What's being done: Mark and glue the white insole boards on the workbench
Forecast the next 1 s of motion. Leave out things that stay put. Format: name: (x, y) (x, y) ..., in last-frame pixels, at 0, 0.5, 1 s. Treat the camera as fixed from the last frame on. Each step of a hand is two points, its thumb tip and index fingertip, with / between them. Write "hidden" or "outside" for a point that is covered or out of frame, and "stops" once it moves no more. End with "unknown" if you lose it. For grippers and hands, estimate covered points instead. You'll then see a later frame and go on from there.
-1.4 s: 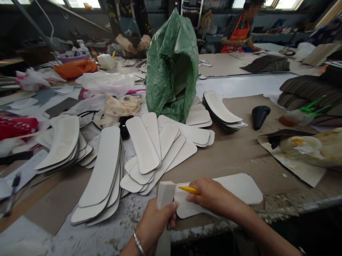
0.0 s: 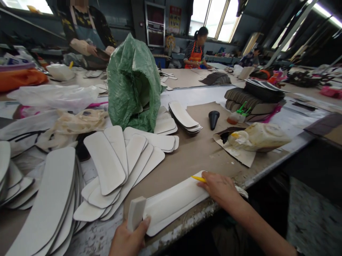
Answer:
yellow-handled glue brush: (202, 180) (216, 176) (218, 189)
right hand: (201, 182)/(205, 182) (212, 175)/(214, 177) (223, 188)/(212, 179)

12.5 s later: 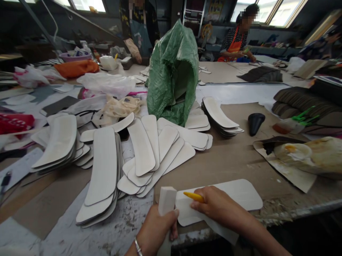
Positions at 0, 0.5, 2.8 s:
yellow-handled glue brush: (196, 197) (194, 197) (274, 197)
white insole board: (219, 201) (219, 201) (214, 206)
thin white strip: (215, 225) (214, 224) (217, 207)
left hand: (180, 210)/(176, 227) (183, 209)/(180, 218) unknown
right hand: (194, 203)/(197, 208) (193, 203)/(193, 205) (253, 195)/(255, 204)

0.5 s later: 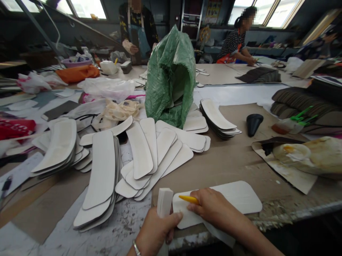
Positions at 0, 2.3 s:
yellow-handled glue brush: (191, 200) (270, 198)
white insole board: (218, 203) (212, 209)
thin white strip: (211, 227) (214, 209)
right hand: (190, 205)/(190, 208) (250, 197)/(252, 205)

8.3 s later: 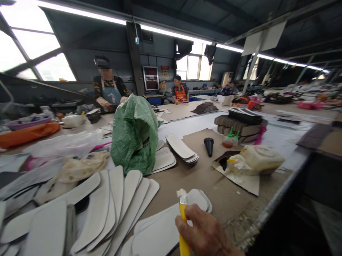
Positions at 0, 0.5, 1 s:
yellow-handled glue brush: (183, 224) (202, 198) (214, 195)
right hand: (184, 224)/(175, 221) (211, 204)/(208, 205) (205, 205)/(203, 204)

